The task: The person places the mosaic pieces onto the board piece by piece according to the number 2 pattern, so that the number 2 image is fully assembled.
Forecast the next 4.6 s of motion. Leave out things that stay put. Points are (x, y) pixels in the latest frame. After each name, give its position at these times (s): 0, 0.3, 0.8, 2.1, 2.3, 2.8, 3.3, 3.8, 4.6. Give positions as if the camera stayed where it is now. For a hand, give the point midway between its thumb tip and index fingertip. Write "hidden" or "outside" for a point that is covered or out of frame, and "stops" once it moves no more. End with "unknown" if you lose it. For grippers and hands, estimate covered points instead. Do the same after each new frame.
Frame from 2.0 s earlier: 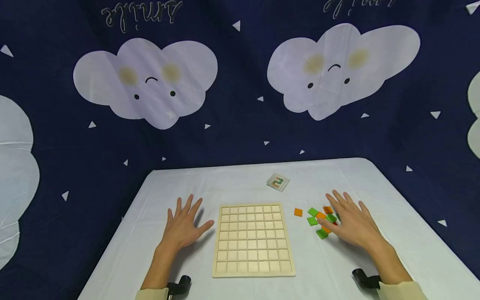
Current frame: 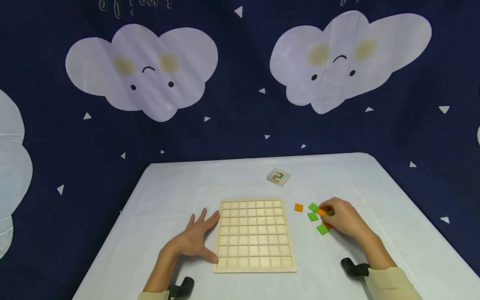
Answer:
orange square tile: (322, 212) (321, 212) (313, 210) (285, 207) (281, 206) (272, 208) (265, 208) (256, 209) (243, 213)
right hand: (321, 212) (321, 212) (314, 210) (285, 207) (281, 208) (272, 208) (265, 208) (256, 209) (243, 213)

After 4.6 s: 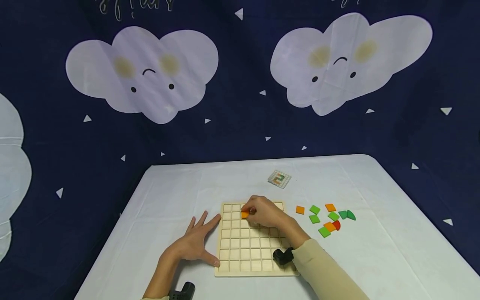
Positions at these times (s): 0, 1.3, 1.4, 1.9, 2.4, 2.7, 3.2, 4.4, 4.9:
right hand: (244, 216) (244, 215) (244, 215) (244, 215) (255, 211) (266, 207) (287, 201) (319, 206) (318, 207)

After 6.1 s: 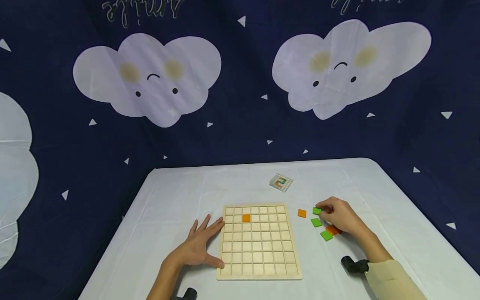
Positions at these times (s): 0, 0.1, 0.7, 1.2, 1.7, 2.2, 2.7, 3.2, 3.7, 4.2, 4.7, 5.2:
light green square tile: (317, 211) (316, 211) (312, 210) (305, 210) (294, 208) (284, 209) (274, 209) (265, 213) (259, 215) (255, 217) stops
right hand: (319, 211) (319, 211) (314, 210) (307, 210) (295, 208) (285, 209) (275, 209) (265, 212) (259, 214) (256, 217) (256, 218) (261, 217)

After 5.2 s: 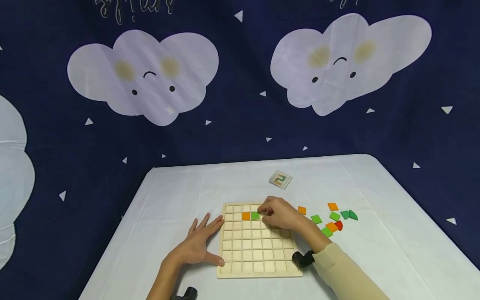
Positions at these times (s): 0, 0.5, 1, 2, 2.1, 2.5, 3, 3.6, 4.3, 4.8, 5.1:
dark green quarter-circle tile: (353, 215) (353, 215) (353, 215) (353, 215) (353, 215) (353, 215) (353, 215) (352, 215) (345, 212) (337, 213) (331, 212)
right hand: (261, 215) (275, 212) (293, 209) (325, 210) (329, 209) (346, 209) (352, 215) (350, 215) (344, 212) (336, 213) (330, 212)

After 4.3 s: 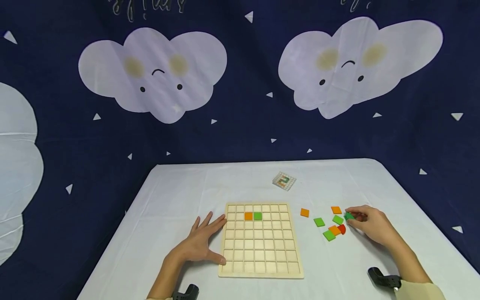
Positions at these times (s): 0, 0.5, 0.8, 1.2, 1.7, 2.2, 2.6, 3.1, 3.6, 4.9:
dark green quarter-circle tile: (349, 216) (341, 216) (335, 215) (331, 214) (324, 213) (316, 213) (307, 212) (300, 213) (291, 214) (273, 216)
right hand: (348, 216) (339, 216) (334, 215) (330, 214) (323, 214) (313, 212) (306, 212) (298, 213) (289, 214) (272, 216)

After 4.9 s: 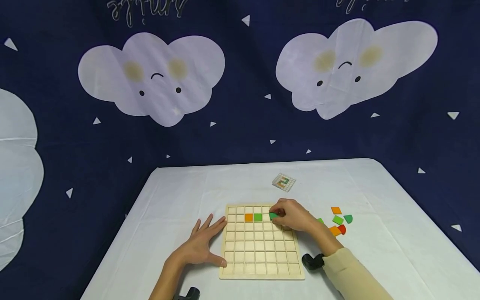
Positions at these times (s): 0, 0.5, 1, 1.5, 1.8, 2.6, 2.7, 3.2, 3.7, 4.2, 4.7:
right hand: (271, 217) (267, 218) (266, 220) (268, 218) (273, 216) (297, 211) (299, 212) (310, 215) (318, 221) stops

